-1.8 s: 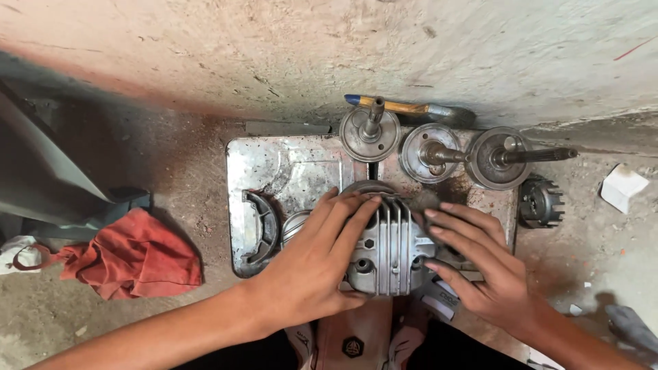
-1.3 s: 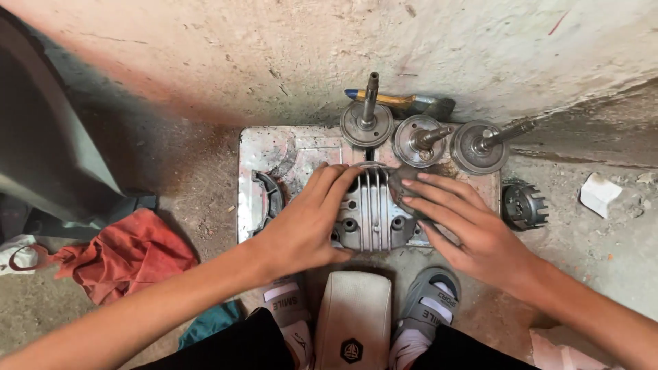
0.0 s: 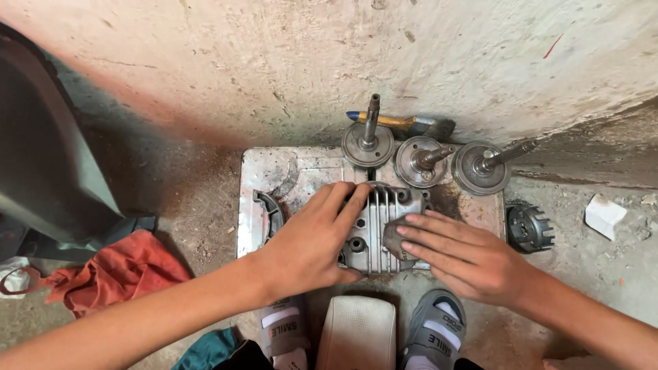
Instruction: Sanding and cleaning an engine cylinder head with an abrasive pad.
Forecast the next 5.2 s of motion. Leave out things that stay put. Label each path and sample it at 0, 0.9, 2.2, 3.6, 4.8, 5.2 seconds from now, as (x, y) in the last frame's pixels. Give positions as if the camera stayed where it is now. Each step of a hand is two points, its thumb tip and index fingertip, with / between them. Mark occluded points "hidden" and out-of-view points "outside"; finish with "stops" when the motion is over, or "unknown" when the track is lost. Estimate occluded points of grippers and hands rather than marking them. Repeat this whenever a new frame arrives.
gray-brown abrasive pad: (405, 236) (404, 236) (416, 236) (398, 248) (402, 253) (431, 228)
left hand: (355, 280)/(364, 184) (359, 283)/(369, 187) (363, 288)/(371, 189) (349, 280)/(374, 183) (329, 274)/(390, 196) (334, 274)/(393, 195)
right hand: (430, 259)/(405, 240) (433, 260)/(403, 242) (433, 273)/(418, 244) (424, 285)/(403, 254) (426, 275)/(405, 253) (446, 248)/(428, 235)

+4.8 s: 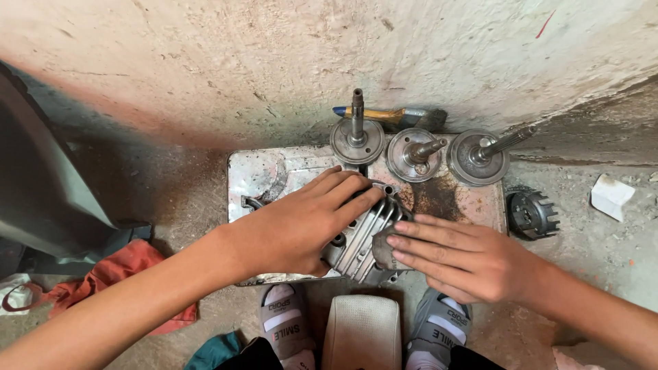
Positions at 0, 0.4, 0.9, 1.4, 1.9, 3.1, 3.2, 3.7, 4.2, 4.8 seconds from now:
gray-brown abrasive pad: (395, 248) (425, 220) (398, 269) (403, 245) (404, 251) (406, 229) (395, 263) (398, 245) (391, 272) (421, 215)
left hand: (320, 272)/(379, 189) (325, 272)/(382, 188) (337, 292)/(385, 191) (347, 293)/(379, 191) (342, 290)/(381, 193) stops
right hand: (422, 270)/(397, 247) (442, 241)/(422, 228) (422, 290)/(401, 267) (421, 263)/(406, 251) (420, 272)/(408, 257) (433, 273)/(410, 238) (415, 289)/(399, 266) (421, 272)/(403, 251) (420, 297)/(398, 271) (437, 229)/(429, 217)

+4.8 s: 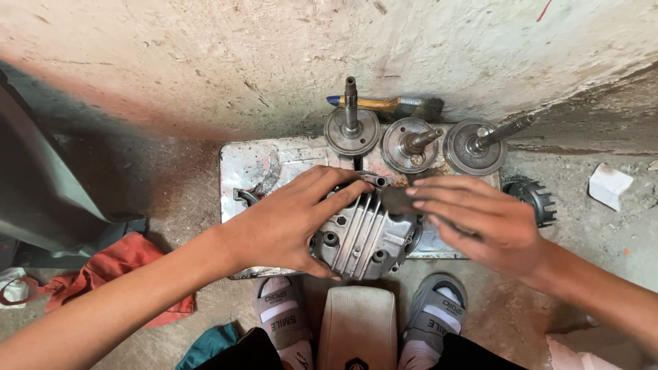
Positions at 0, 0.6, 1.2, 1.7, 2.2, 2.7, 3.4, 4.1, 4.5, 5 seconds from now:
finned metal cylinder head: (360, 227) (360, 224) (361, 230) (361, 234) (361, 243) (357, 248) (360, 240) (353, 225) (353, 217) (358, 219)
gray-brown abrasive pad: (411, 203) (419, 198) (427, 208) (430, 205) (432, 217) (435, 230) (403, 236) (398, 218) (396, 217) (400, 225)
left hand: (332, 280)/(366, 181) (327, 276)/(360, 180) (332, 295)/(377, 189) (336, 288)/(375, 194) (348, 288)/(369, 200) (346, 290)/(366, 205) (337, 294)/(373, 199) (342, 283)/(369, 182) (358, 275)/(369, 179) (388, 259)/(378, 188)
right hand: (428, 217)/(419, 205) (424, 230)/(422, 214) (426, 221)/(422, 199) (434, 213)/(427, 210) (438, 223)/(432, 210) (440, 239)/(438, 223) (407, 246)/(403, 223) (404, 229)/(393, 207) (400, 228)/(393, 208) (402, 238)/(386, 209)

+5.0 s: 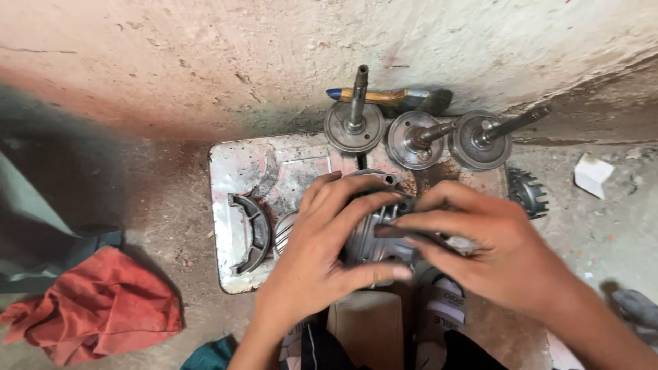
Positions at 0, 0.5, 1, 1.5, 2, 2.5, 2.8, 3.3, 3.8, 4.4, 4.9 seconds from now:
gray-brown abrasive pad: (415, 236) (427, 231) (423, 233) (413, 229) (424, 233) (431, 234) (436, 237) (431, 233) (449, 196) (417, 225) (419, 230)
left hand: (408, 278)/(393, 198) (390, 237)/(373, 213) (389, 239)/(370, 217) (384, 234)/(367, 207) (365, 224)/(365, 193) stops
right hand: (417, 250)/(400, 220) (438, 248)/(434, 214) (423, 247)/(432, 231) (410, 247)/(424, 227) (414, 244)/(404, 222) (436, 248)/(427, 230) (439, 256)/(424, 239) (437, 247)/(426, 223) (448, 209)/(446, 182) (425, 248)/(418, 232) (422, 263)/(437, 255)

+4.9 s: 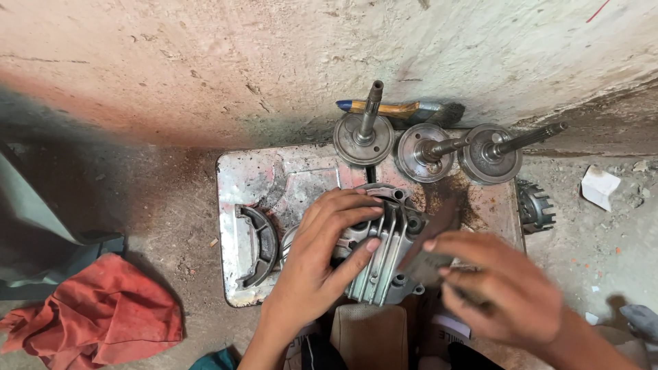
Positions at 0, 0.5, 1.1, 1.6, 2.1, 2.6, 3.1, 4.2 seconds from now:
gray-brown abrasive pad: (432, 247) (427, 258) (432, 258) (426, 269) (423, 267) (430, 264) (423, 268) (445, 257)
left hand: (379, 245)/(376, 212) (380, 246)/(377, 213) (379, 244)/(376, 211) (373, 241)/(376, 212) (372, 242)/(376, 211) (370, 239)/(375, 212) (364, 238)/(371, 211) (391, 274)/(389, 208)
right hand: (435, 280)/(451, 272) (418, 298)/(414, 271) (426, 305)/(420, 267) (423, 303)/(410, 280) (420, 317)/(413, 273) (429, 306)/(423, 272) (417, 315)/(408, 280) (438, 271)/(428, 258)

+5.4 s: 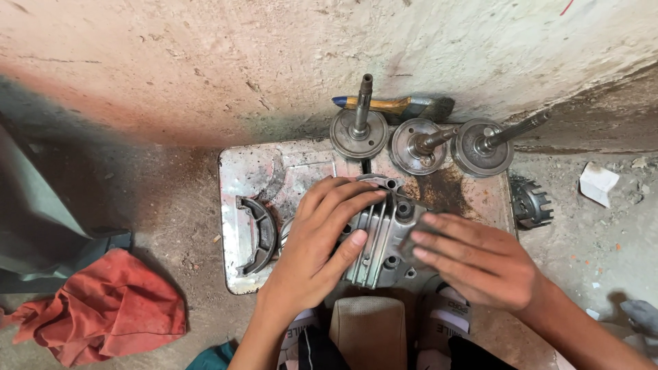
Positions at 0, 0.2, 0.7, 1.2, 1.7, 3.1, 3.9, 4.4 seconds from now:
gray-brown abrasive pad: (430, 243) (433, 235) (453, 234) (412, 238) (416, 237) (415, 235) (411, 241) (412, 241)
right hand: (424, 257)/(420, 249) (427, 247)/(420, 238) (453, 245)/(443, 239) (405, 263)/(394, 243) (424, 291)/(404, 247) (411, 283)/(390, 246) (410, 285)/(391, 247) (409, 288)/(390, 249)

